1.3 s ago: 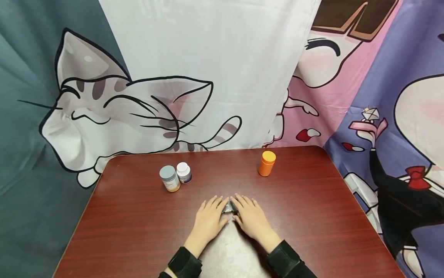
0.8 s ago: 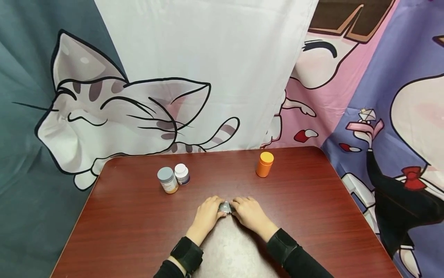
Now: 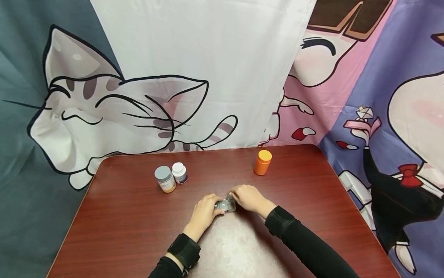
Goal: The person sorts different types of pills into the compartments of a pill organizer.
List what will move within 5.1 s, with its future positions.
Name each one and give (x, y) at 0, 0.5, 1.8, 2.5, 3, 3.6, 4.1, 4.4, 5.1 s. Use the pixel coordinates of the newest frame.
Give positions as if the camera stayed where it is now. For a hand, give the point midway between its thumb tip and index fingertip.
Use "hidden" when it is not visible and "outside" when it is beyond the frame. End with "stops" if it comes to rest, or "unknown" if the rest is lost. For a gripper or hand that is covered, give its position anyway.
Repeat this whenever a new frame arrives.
orange pill bottle: (262, 164) (262, 164) (262, 164) (262, 166) (262, 180) (247, 224) (230, 234) stops
orange bottle cap: (264, 156) (264, 156) hidden (261, 156) (262, 170) (247, 216) (230, 227) stops
left hand: (218, 206) (218, 206) (218, 207) (219, 206) (216, 206) (227, 229) (226, 232) (224, 230) (228, 230)
right hand: (224, 195) (227, 189) (248, 159) (253, 157) (252, 170) (236, 216) (219, 227) stops

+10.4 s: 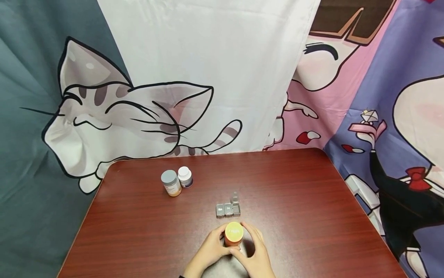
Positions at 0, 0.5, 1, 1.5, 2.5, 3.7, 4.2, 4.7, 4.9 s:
orange pill bottle: (233, 239) (233, 239) (233, 238) (232, 238) (232, 237) (231, 239) (233, 238) (244, 215) (246, 202)
orange bottle cap: (234, 232) (234, 232) (234, 231) (234, 231) (280, 227) (283, 233) stops
left hand: (233, 236) (232, 235) (232, 237) (232, 236) (233, 238) (221, 209) stops
right hand: (229, 235) (224, 232) (220, 231) (224, 232) (274, 229) (229, 239) (222, 239) (233, 216) (237, 204)

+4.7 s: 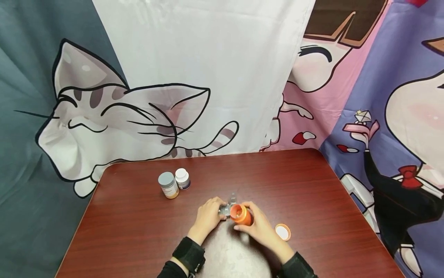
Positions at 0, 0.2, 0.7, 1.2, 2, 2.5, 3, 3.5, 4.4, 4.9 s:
orange pill bottle: (242, 215) (243, 203) (247, 201) (246, 203) (243, 205) (242, 204) (241, 204) (241, 205) (251, 204) (252, 208)
right hand: (231, 217) (235, 205) (240, 202) (241, 204) (240, 204) (239, 203) (237, 200) (238, 204) (244, 205) (244, 208)

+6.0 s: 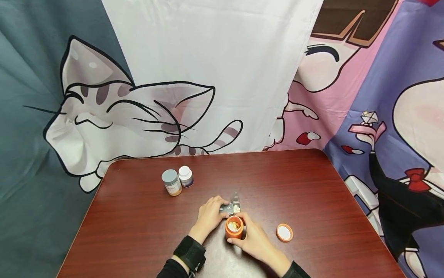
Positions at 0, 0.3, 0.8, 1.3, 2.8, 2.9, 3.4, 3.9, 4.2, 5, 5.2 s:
orange bottle cap: (284, 232) (284, 232) (284, 232) (284, 232) (285, 232) (286, 232) (285, 232) (283, 232) (274, 229) (251, 219) (249, 218)
left hand: (223, 210) (223, 210) (223, 210) (223, 209) (230, 233) stops
right hand: (225, 229) (223, 233) (222, 235) (223, 234) (273, 231) (274, 232) (276, 234) (273, 233) (263, 229) (244, 221) (243, 224)

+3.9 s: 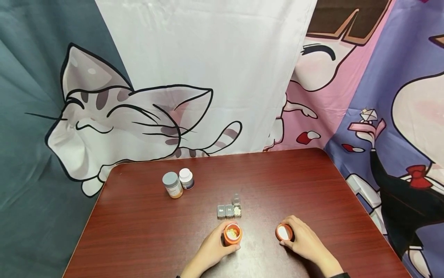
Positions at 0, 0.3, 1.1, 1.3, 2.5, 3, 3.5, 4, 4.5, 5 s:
orange bottle cap: (284, 232) (275, 229) (251, 220) (249, 219) (232, 231) stops
right hand: (275, 234) (264, 229) (245, 222) (243, 225) (226, 233) (225, 237) (222, 233) (225, 233) (226, 232) (223, 235)

